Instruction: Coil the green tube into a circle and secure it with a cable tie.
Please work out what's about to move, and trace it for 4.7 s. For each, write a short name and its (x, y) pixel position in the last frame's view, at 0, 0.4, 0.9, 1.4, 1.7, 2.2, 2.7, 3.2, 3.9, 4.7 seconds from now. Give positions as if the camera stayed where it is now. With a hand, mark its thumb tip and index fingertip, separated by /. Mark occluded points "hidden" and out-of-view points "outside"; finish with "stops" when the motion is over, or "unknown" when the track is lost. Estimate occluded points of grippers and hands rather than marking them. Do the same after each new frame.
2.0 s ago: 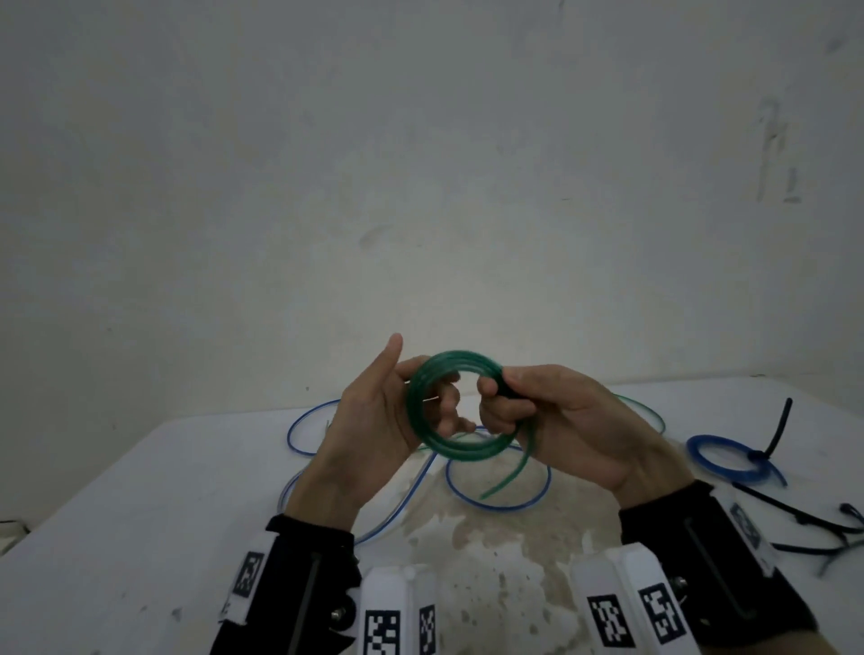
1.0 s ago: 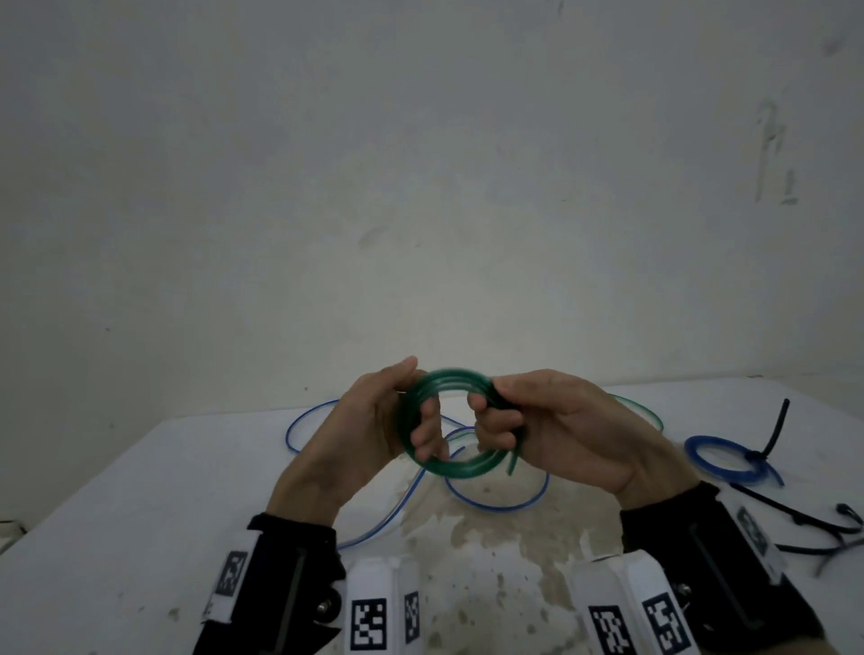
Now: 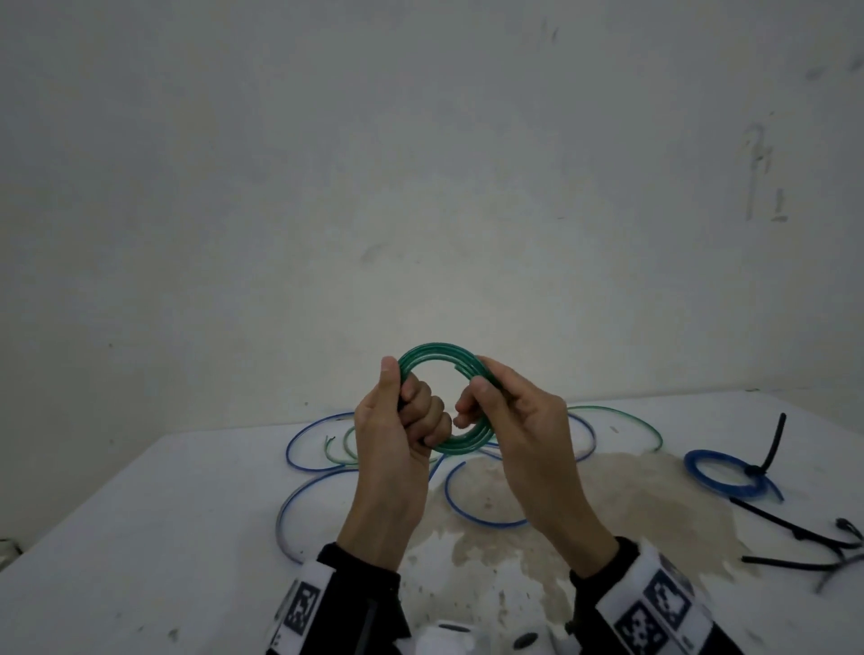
green tube: (447, 398) (470, 447) (529, 471) (591, 482) (588, 476) (516, 445) (481, 450) (479, 458) (468, 446) (463, 424)
black cable tie: (805, 565) (805, 565) (805, 565) (805, 565) (760, 557) (640, 410) (543, 383) (447, 404) (462, 419) (482, 399)
left hand: (391, 355)/(406, 403) (440, 383)/(464, 421) (514, 414)/(524, 453) (566, 425)/(565, 466) (557, 415)/(556, 460) (485, 393)/(489, 430) (460, 380)/(471, 429) (453, 408)/(464, 444) (444, 395)/(457, 414) (469, 403)/(462, 421)
right hand: (478, 374)/(457, 386) (481, 401)/(457, 401) (528, 418)/(497, 395) (726, 524)/(747, 536) (765, 539)/(756, 526) (604, 387)/(613, 399) (486, 395)/(500, 416) (473, 415)/(483, 418) (498, 390)/(498, 393) (484, 374)/(479, 373)

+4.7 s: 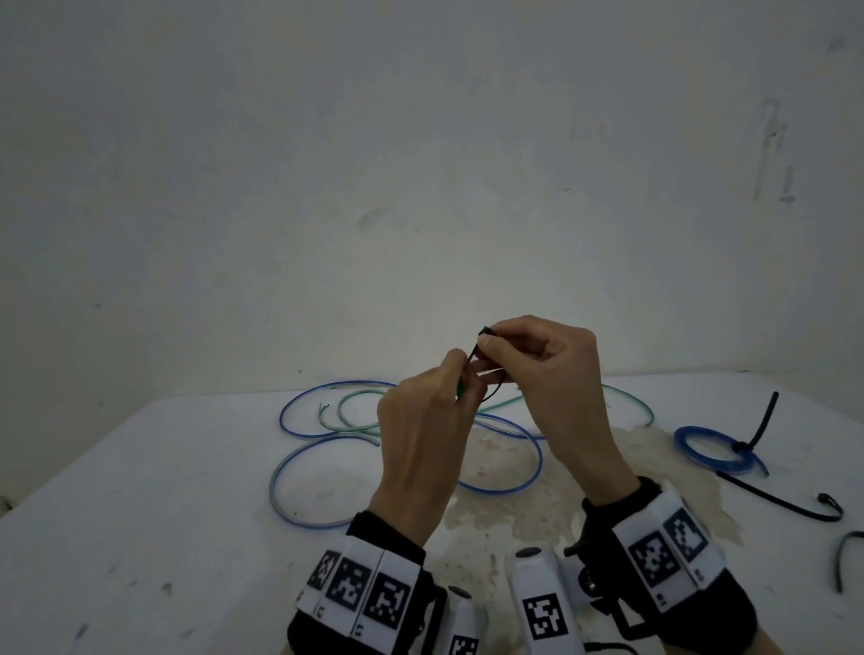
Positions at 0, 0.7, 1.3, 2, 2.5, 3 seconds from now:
green tube: (462, 389) (484, 406) (478, 418) (455, 387) (491, 373) (465, 340)
black cable tie: (486, 359) (512, 380) (499, 381) (498, 371) (523, 377) (489, 348)
left hand: (469, 368)/(461, 386) (486, 365)/(489, 381) (485, 360)/(498, 356) (470, 370)/(472, 364) (467, 372)/(460, 396) (451, 356)/(447, 372)
right hand: (486, 338)/(481, 337) (492, 337)/(483, 339) (499, 354)/(496, 361) (530, 363)/(518, 374) (517, 384)/(513, 399) (496, 351)/(487, 374)

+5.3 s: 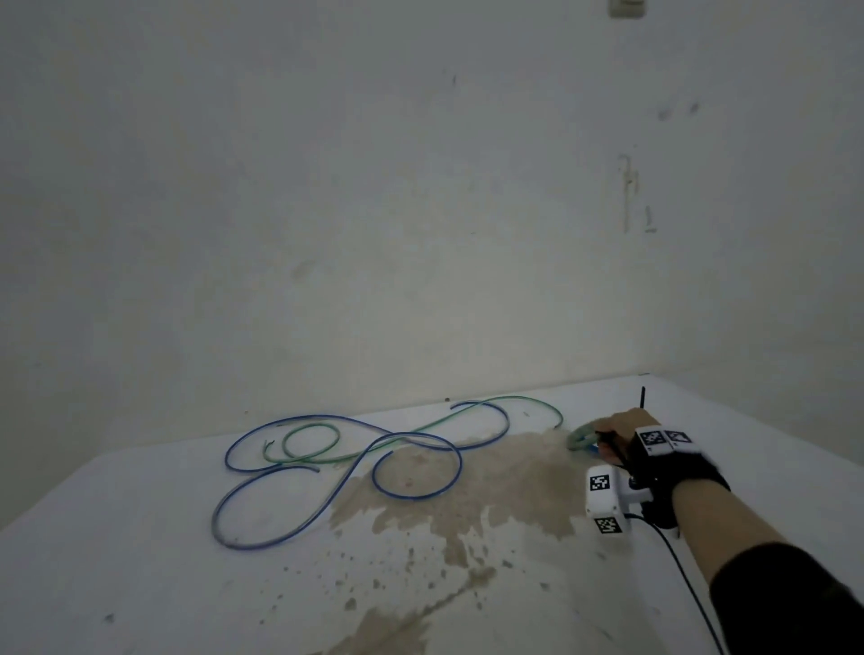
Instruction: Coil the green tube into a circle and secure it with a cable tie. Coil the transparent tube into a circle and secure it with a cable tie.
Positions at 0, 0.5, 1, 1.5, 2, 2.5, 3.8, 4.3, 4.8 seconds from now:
green tube: (586, 438) (577, 436) (568, 435) stops
black cable tie: (610, 443) (612, 454) (613, 464) stops
transparent bluish tube: (344, 479) (344, 479) (344, 479) (379, 471) (401, 397) (361, 376) (385, 434) (384, 426) (366, 411)
right hand: (589, 432)/(579, 423) (520, 411)/(537, 407) (407, 498)/(412, 489) (385, 403)/(384, 414) (430, 331)/(427, 345) (400, 349)/(374, 356) (371, 393)/(375, 409) (385, 391)/(400, 377) (383, 372)/(376, 392)

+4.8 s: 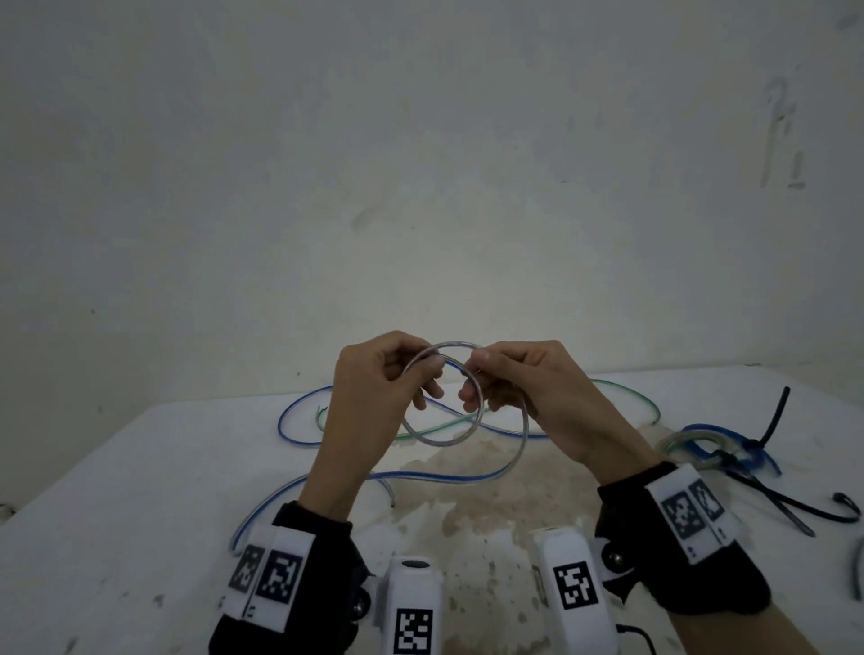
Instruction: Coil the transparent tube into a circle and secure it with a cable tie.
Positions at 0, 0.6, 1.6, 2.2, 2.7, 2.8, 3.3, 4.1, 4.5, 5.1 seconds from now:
transparent bluish tube: (452, 402) (462, 393) (462, 388) (456, 390) (457, 393) (452, 381) (480, 403) (465, 416) (416, 352) (446, 339)
left hand: (435, 357)/(439, 357) (443, 375)/(427, 381) (428, 345)/(453, 357) (419, 358)/(442, 364) (423, 346)/(435, 376) (413, 334)/(426, 359) (452, 361)/(468, 398) (437, 356)/(453, 405) (360, 319)/(375, 340) (391, 327)/(406, 347)
right hand: (473, 351)/(461, 377) (473, 354)/(455, 362) (478, 352)/(457, 361) (482, 366)/(456, 380) (486, 360)/(459, 375) (481, 354)/(453, 373) (491, 368)/(476, 392) (468, 376)/(459, 400) (463, 348)/(432, 366) (477, 338)/(457, 335)

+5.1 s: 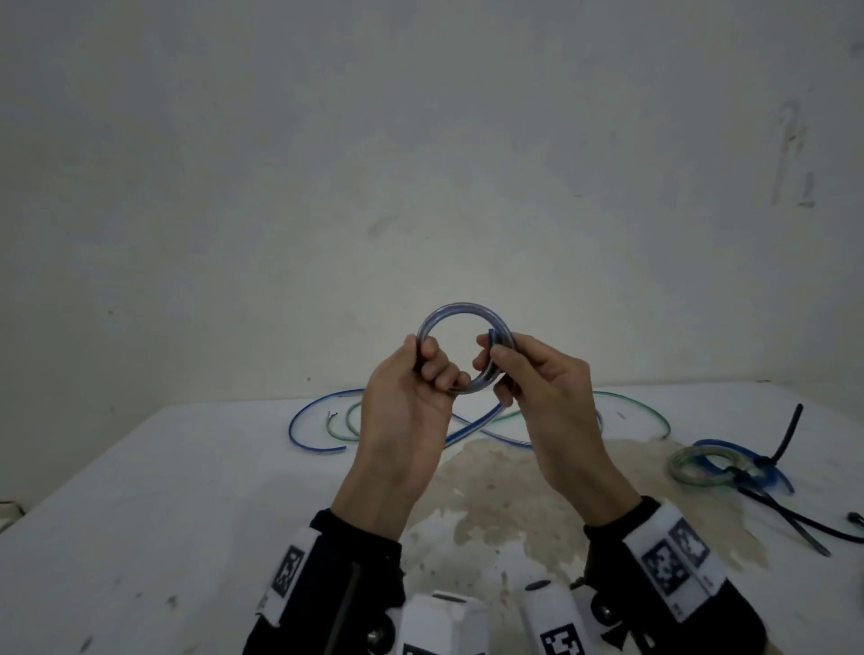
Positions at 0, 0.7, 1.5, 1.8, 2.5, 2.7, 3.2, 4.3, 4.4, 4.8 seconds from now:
transparent bluish tube: (464, 348) (485, 422) (461, 406) (470, 429) (454, 363) (480, 378) (455, 383) (434, 363) (447, 361) (472, 378)
left hand: (412, 335)/(429, 355) (469, 376)/(465, 396) (450, 364)/(447, 384) (467, 373)/(457, 412) (419, 328)/(435, 357) (434, 341)/(463, 379) (415, 326)/(422, 372) (380, 332)/(398, 374) (393, 337)/(413, 375) (428, 343)/(456, 361)
right hand: (497, 348)/(478, 345) (493, 380)/(485, 411) (482, 387)/(477, 402) (477, 390)/(473, 413) (488, 351)/(469, 360) (506, 352)/(495, 368) (492, 347)/(467, 377) (479, 356)/(453, 374) (487, 352)/(472, 374) (505, 353)/(494, 378)

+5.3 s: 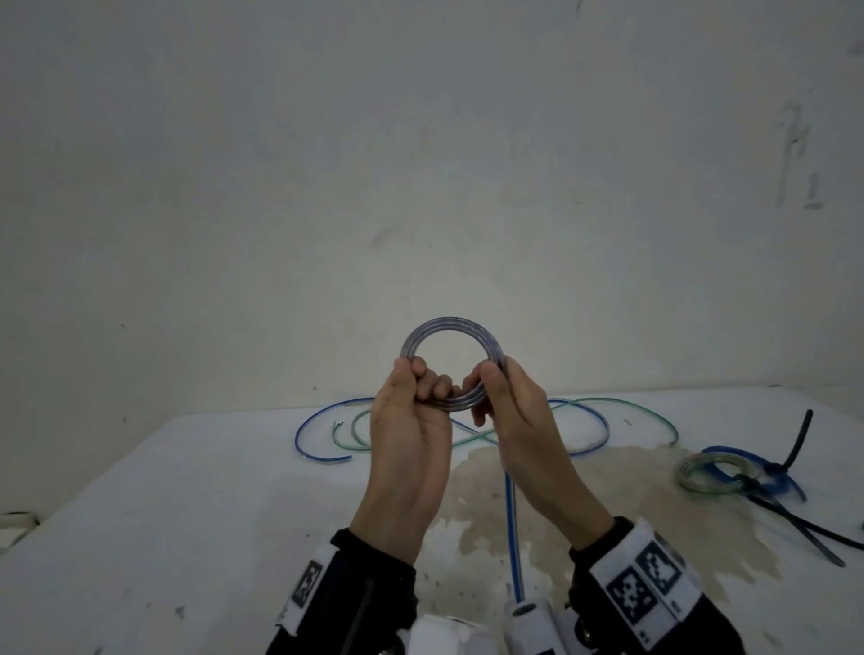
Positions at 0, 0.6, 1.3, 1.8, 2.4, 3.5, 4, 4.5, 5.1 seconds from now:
transparent bluish tube: (452, 363) (455, 416) (432, 437) (450, 431) (445, 400) (460, 421) (451, 382) (458, 394) (455, 391)
left hand: (404, 355)/(424, 369) (447, 367)/(441, 403) (441, 380)/(435, 417) (449, 391)/(450, 424) (421, 358)/(427, 391) (447, 385)/(449, 403) (414, 343)/(414, 376) (432, 365)/(444, 382) (423, 352)/(433, 377)
right hand: (485, 361)/(467, 389) (462, 388)/(470, 419) (448, 415)/(455, 444) (468, 380)/(454, 420) (471, 384)/(455, 400) (478, 377)/(473, 420) (496, 357)/(467, 372) (498, 353)/(474, 378) (495, 355)/(467, 389)

